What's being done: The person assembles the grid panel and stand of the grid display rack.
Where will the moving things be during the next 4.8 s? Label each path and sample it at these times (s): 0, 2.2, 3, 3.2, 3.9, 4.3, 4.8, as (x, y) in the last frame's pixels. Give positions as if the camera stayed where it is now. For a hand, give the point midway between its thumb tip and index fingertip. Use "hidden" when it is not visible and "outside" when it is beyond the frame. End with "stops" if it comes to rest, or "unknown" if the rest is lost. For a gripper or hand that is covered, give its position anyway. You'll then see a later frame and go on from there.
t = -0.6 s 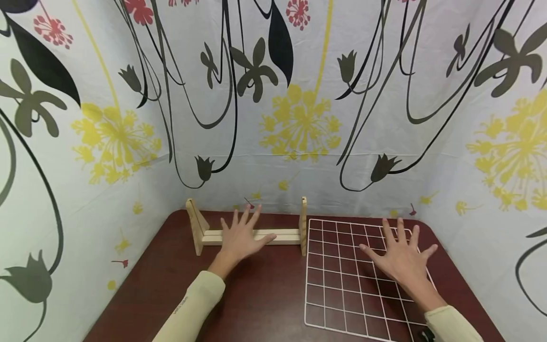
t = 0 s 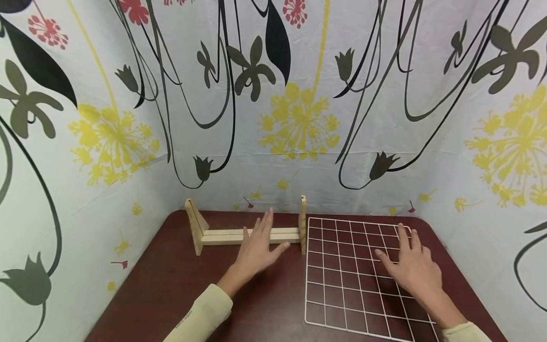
left hand: (284, 226) (312, 265) (313, 263) (313, 262) (311, 261) stops
right hand: (394, 237) (432, 271) (434, 274) stops

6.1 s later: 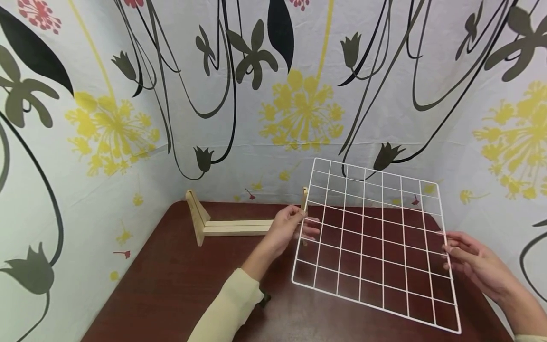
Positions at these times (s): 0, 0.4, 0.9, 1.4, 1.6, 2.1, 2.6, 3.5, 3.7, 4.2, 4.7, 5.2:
white wire grid panel: (362, 234) (359, 227) (334, 218) (323, 208) (316, 204) (310, 194) (308, 192) (315, 188) (315, 187) (315, 188) (318, 189) (322, 195)
left hand: (311, 214) (305, 209) (283, 205) (265, 200) (259, 197) (253, 191) (251, 192) (255, 190) (256, 190) (256, 189) (257, 190) (259, 192)
right hand: (451, 242) (453, 235) (429, 223) (401, 210) (392, 204) (384, 191) (381, 191) (376, 192) (355, 189) (314, 165) (311, 162) (315, 159)

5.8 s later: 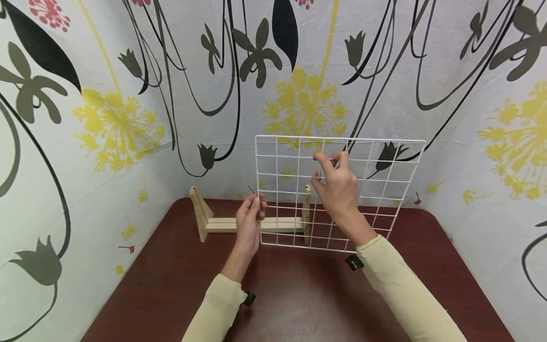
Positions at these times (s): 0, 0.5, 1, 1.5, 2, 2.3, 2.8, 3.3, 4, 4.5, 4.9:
white wire grid panel: (325, 200) (328, 205) (330, 204) (335, 209) (335, 211) (334, 211) (338, 215) (344, 216) (345, 217) (339, 215) (335, 205)
wooden rack stand: (256, 224) (256, 224) (256, 224) (256, 224) (255, 223) (255, 223) (269, 224) (290, 222) (312, 220) stops
left hand: (266, 197) (246, 196) (191, 187) (190, 184) (198, 187) (199, 188) (213, 187) (237, 185) (261, 181) stops
right hand: (322, 165) (326, 170) (331, 171) (331, 171) (330, 172) (330, 173) (336, 177) (337, 179) (333, 183) (332, 184) (329, 176)

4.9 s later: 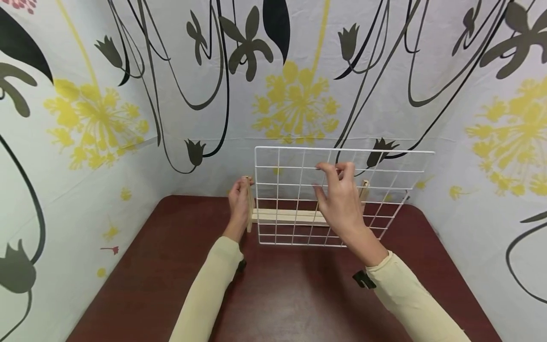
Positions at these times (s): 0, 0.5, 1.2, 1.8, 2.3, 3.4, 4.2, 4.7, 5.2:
white wire grid panel: (327, 203) (327, 178) (328, 161) (330, 154) (326, 152) (317, 141) (311, 140) (313, 137) (312, 134)
left hand: (252, 178) (252, 178) (252, 178) (253, 179) (253, 179) (253, 179) (253, 178) (249, 148) (244, 110)
right hand: (321, 174) (317, 149) (319, 125) (317, 119) (314, 122) (301, 110) (298, 113) stops

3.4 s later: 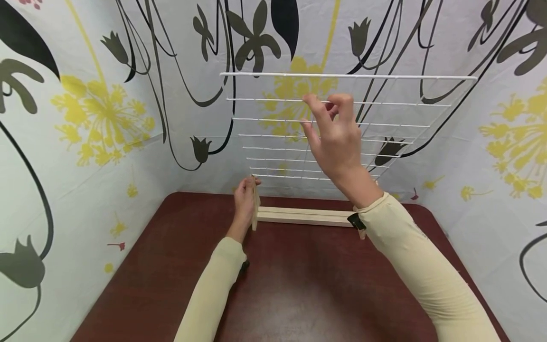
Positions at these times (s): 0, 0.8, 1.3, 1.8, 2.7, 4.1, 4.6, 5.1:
white wire grid panel: (327, 140) (320, 138) (322, 136) (320, 133) (320, 129) stops
left hand: (259, 177) (259, 176) (256, 146) (251, 107) (253, 101) (258, 95) (259, 91) (263, 94)
right hand: (310, 107) (307, 110) (305, 110) (304, 107) (373, 101) (418, 86) (411, 85) (405, 91)

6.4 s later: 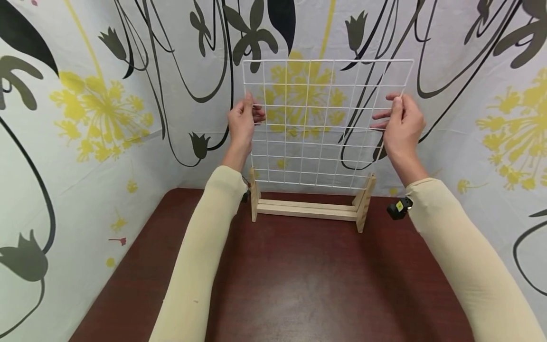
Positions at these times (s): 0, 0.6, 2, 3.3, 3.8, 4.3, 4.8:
white wire grid panel: (316, 129) (315, 134) (315, 141) (315, 152) (314, 157) (313, 159) (312, 162)
left hand: (259, 99) (259, 105) (261, 110) (264, 122) (265, 128) (265, 132) (264, 137)
right hand: (395, 96) (393, 105) (392, 114) (389, 127) (387, 134) (384, 135) (382, 139)

